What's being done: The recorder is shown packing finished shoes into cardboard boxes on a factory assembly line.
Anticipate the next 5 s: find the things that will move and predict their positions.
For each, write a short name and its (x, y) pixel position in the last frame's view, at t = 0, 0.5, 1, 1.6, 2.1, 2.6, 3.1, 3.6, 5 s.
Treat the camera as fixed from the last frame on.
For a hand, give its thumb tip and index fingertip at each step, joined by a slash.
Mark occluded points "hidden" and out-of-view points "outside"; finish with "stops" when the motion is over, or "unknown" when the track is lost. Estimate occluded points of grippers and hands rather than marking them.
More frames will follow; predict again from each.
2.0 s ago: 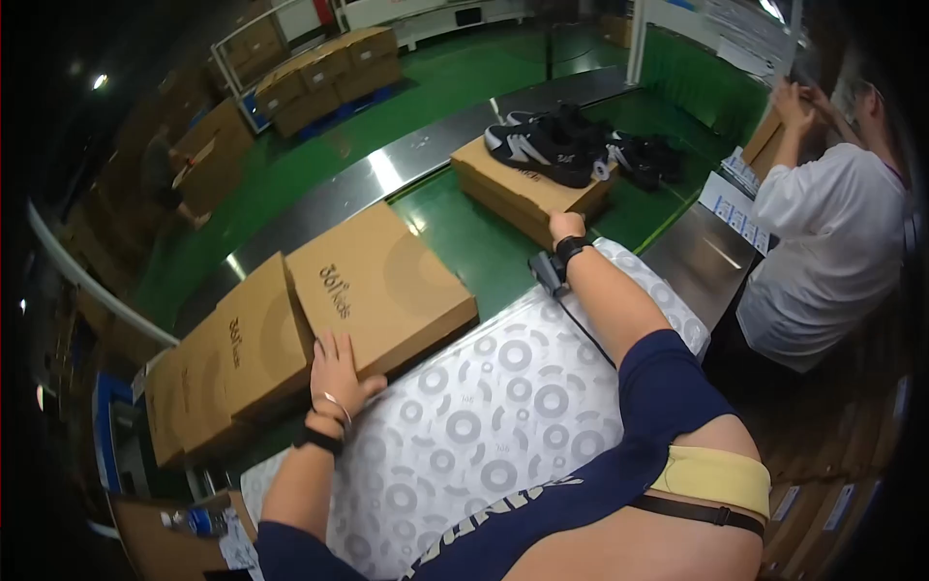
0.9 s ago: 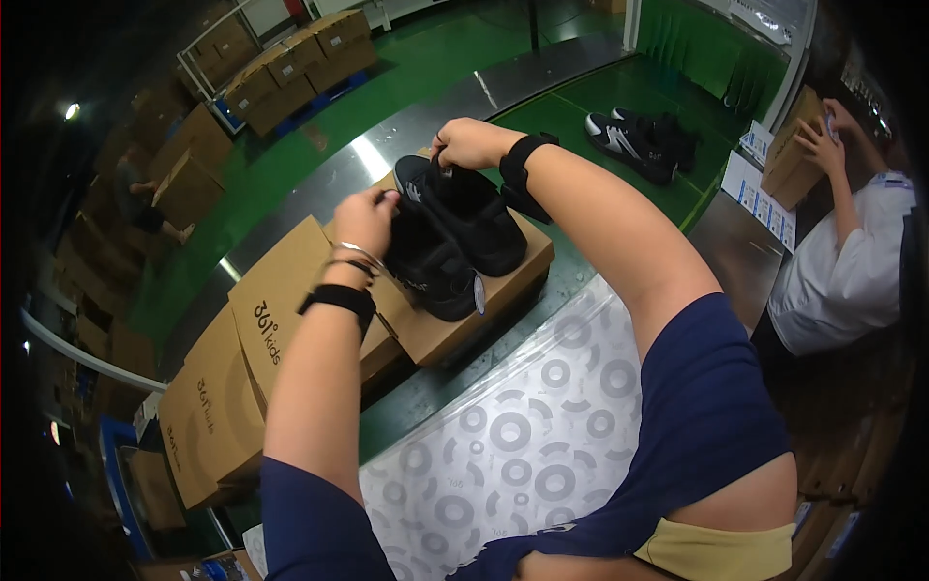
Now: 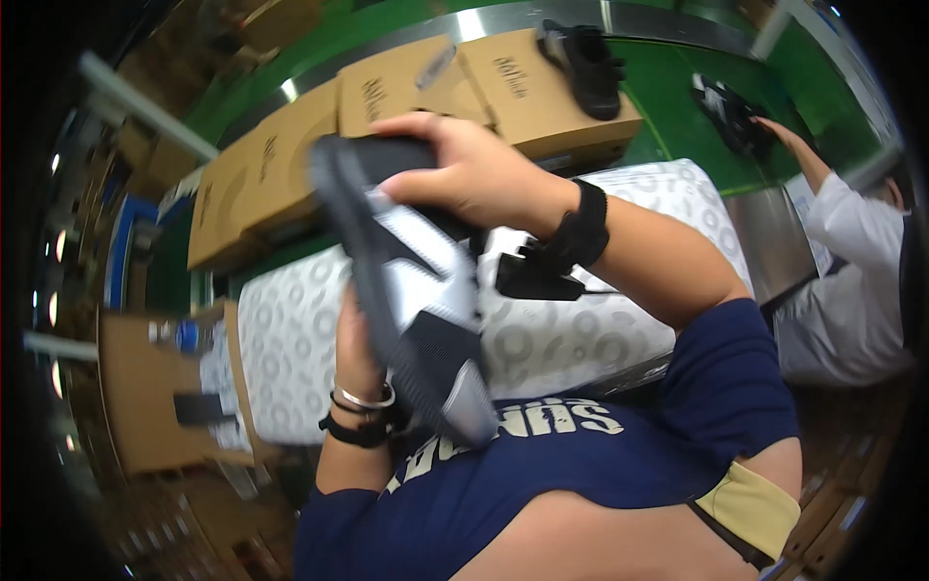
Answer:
brown 361 kids shoebox: (544, 94) (544, 94) (544, 94) (544, 94) (544, 94) (544, 94) (544, 94) (544, 94) (523, 81)
black and silver sneaker: (409, 283) (477, 290) (462, 299) hidden hidden hidden hidden hidden hidden
black and silver sneaker: (584, 67) (584, 67) (584, 67) (584, 67) (573, 74) (638, 192) (593, 295) (593, 295) hidden
white patterned wrapping paper sheet: (493, 312) (493, 312) (412, 308) (521, 223) (504, 253) (498, 257) (497, 295) (528, 274) (526, 262)
left hand: (375, 299)/(388, 279) (309, 381)/(277, 382) (291, 378)/(266, 373) (564, 343)/(593, 271) (596, 322)/(620, 251) (601, 312)/(623, 251) (509, 305)/(523, 251) (487, 311)/(479, 261) (445, 252)/(452, 218)
right hand: (389, 206)/(383, 135) (463, 226)/(459, 195) (513, 210)/(516, 175) (595, 194)/(580, 181) (581, 94)/(614, 65) (695, 229)/(702, 207) (674, 308)/(679, 300) (710, 284)/(711, 277) (563, 143)/(558, 85)

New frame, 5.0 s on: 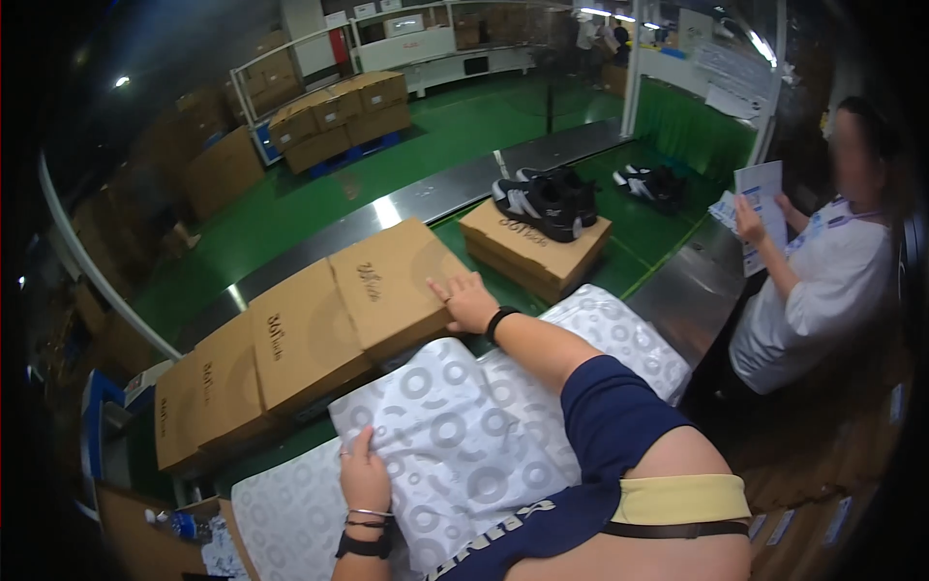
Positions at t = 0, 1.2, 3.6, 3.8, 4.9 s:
brown 361 kids shoebox: (399, 286) (383, 387) (383, 387) (383, 387) (385, 318)
white patterned wrapping paper sheet: (443, 443) (429, 474) (370, 365) (370, 365) hidden
left hand: (371, 453)/(368, 426) (412, 498)/(382, 458) (167, 535)/(167, 529) (250, 373)/(243, 353) (333, 336)/(321, 327)
right hand: (453, 325)/(432, 276) (530, 483)/(510, 432) (544, 412)/(543, 373) (548, 359)/(557, 337) (499, 323)/(509, 301)

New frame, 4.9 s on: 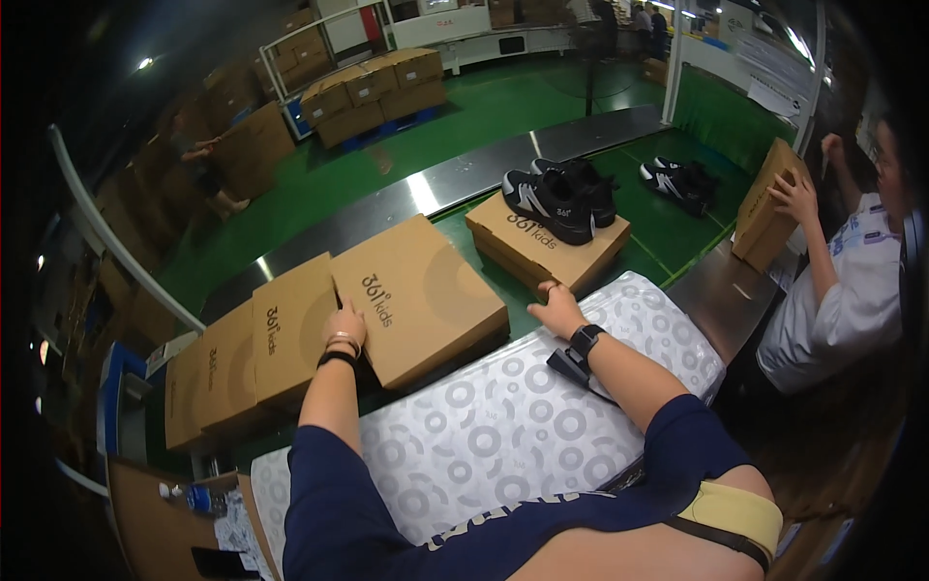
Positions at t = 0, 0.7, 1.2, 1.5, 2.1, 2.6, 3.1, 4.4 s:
brown 361 kids shoebox: (417, 298) (431, 286) (439, 282) (386, 294) (348, 299) (343, 307) stops
brown 361 kids shoebox: (293, 330) (282, 323) (263, 348) stops
brown 361 kids shoebox: (544, 247) (544, 247) (544, 247) (544, 247) (476, 270) (464, 286) stops
black and silver sneaker: (549, 206) (549, 206) (549, 206) (549, 206) (549, 206) (474, 304) (518, 415) (476, 459)
white patterned wrapping paper sheet: (493, 428) (493, 428) (493, 428) (493, 428) (493, 428) (493, 428) (493, 428) (405, 515)
left hand: (360, 313)/(348, 304) (313, 297)/(320, 314) (383, 309)/(370, 306) (450, 328)/(444, 293) (339, 375)/(315, 341) (463, 390)/(428, 334) (414, 407)/(387, 393) (310, 545)/(279, 527)
right hand: (530, 308)/(541, 286) (487, 301)/(509, 282) (489, 290)/(509, 261) (507, 261)/(535, 228) (454, 327)/(487, 295) (491, 276)/(483, 258) (504, 360)/(504, 341) (455, 400)/(456, 344)

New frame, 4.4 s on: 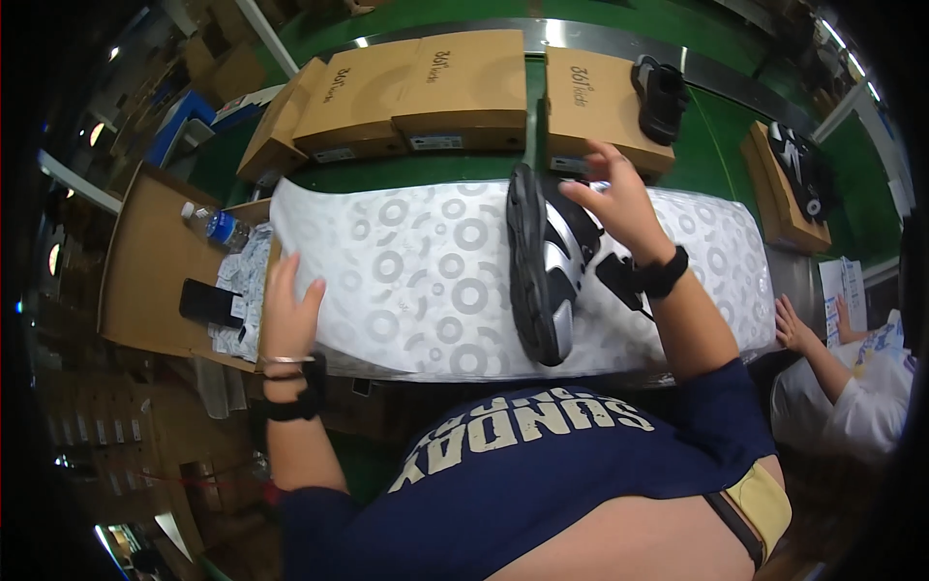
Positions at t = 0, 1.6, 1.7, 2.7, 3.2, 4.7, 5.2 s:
black and silver sneaker: (659, 99) (681, 230) (678, 235) (655, 251) hidden hidden hidden
white patterned wrapping paper sheet: (457, 276) (594, 229) (606, 230) (685, 234) (570, 263) (597, 98) (597, 106)
left hand: (321, 287)/(298, 256) (643, 346)/(653, 323) (635, 374)/(645, 353) (623, 196)/(598, 155) (519, 128)/(510, 132) (554, 121)/(542, 105) (214, 242)/(209, 256)
right hand: (567, 188)/(591, 142) (707, 269)/(704, 240) (689, 297)/(688, 270) (686, 339)/(682, 329) (656, 155)/(673, 118) (632, 144)/(639, 133) (626, 223)/(632, 197)

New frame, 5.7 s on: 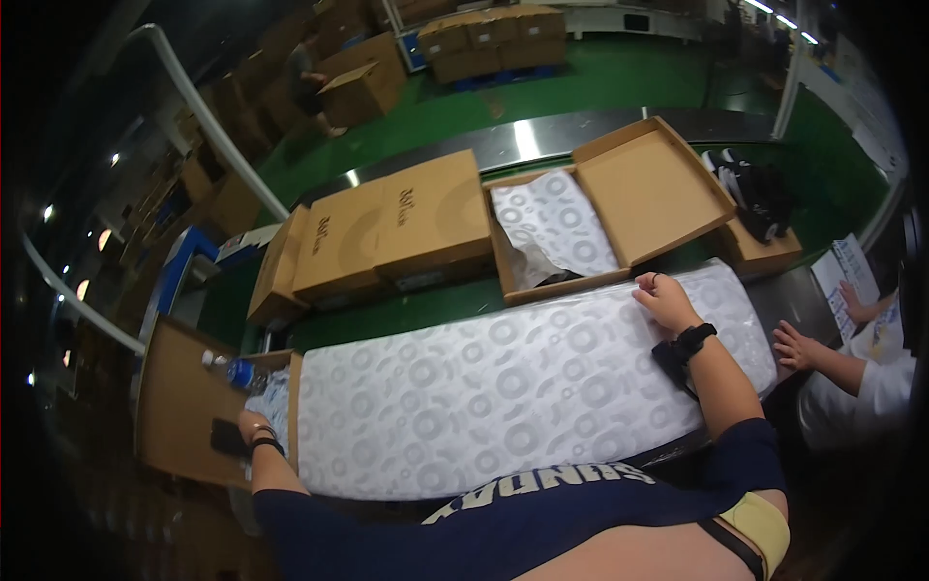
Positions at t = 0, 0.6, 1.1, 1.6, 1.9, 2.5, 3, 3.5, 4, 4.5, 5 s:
brown 361 kids shoebox: (431, 215) (431, 215) (431, 215) (434, 204) (412, 223) stops
brown 361 kids shoebox: (280, 269) (280, 269) (280, 269) (280, 269) (280, 269) (268, 274) (266, 282) stops
brown 361 kids shoebox: (559, 235) (575, 224) (567, 228) (563, 215) (522, 205) stops
brown 361 kids shoebox: (758, 243) (758, 243) (758, 243) (758, 243) (715, 221) (692, 213) (599, 214) stops
black and silver sneaker: (745, 196) (745, 196) (745, 196) (745, 196) (745, 196) (745, 196) (607, 171) (600, 301) (496, 386) (491, 411) (491, 411)
white patterned wrapping paper sheet: (515, 392) (515, 392) (515, 392) (515, 392) (515, 392) (515, 392) (515, 392) (515, 392) (515, 392) (425, 408) (498, 359)
left hand: (255, 407)/(255, 408) (523, 239)/(512, 230) (534, 232)/(514, 206) (506, 206)/(496, 199) (339, 248)/(324, 243) (280, 295)/(266, 289) (450, 287)/(451, 259) (549, 341)/(524, 280) (332, 435)/(305, 426) (328, 418)/(308, 392) (502, 423)/(494, 395)
right hand: (636, 293)/(639, 285) (623, 290)/(602, 246) (625, 277)/(619, 246) (626, 246)/(624, 225) (755, 228)/(768, 237) (704, 230)/(719, 244) (623, 201)/(634, 166) (665, 262)/(623, 186) (511, 328)/(514, 305) (504, 335)/(511, 295) (536, 304)/(534, 307)

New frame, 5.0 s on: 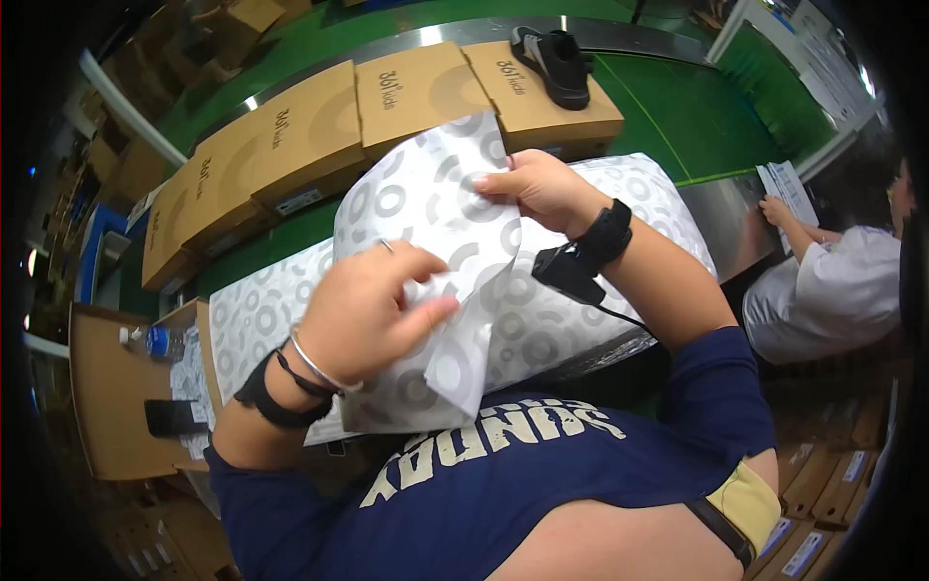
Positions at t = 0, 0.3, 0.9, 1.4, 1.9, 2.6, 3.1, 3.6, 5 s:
black and silver sneaker: (552, 65) (552, 65) (552, 65) (552, 65) (535, 64) (556, 229) (539, 268) (539, 268) hidden
white patterned wrapping paper sheet: (428, 254) (393, 282) (461, 219) (500, 274) (473, 232) (447, 243) (459, 283) (445, 279) (499, 254)
left hand: (455, 312)/(438, 281) (424, 244)/(394, 232) (279, 239)/(279, 222) (461, 291)/(486, 241) (524, 293)/(570, 240) (581, 392)/(606, 383) (435, 297)/(429, 244) unknown
right hand: (471, 177)/(467, 183) (402, 203)/(413, 208) (515, 150)/(518, 155) (538, 206)/(541, 205) (521, 61)/(534, 47) (562, 315)/(564, 305) (656, 263)/(666, 249) (671, 259)/(670, 252) (471, 252)/(502, 237)

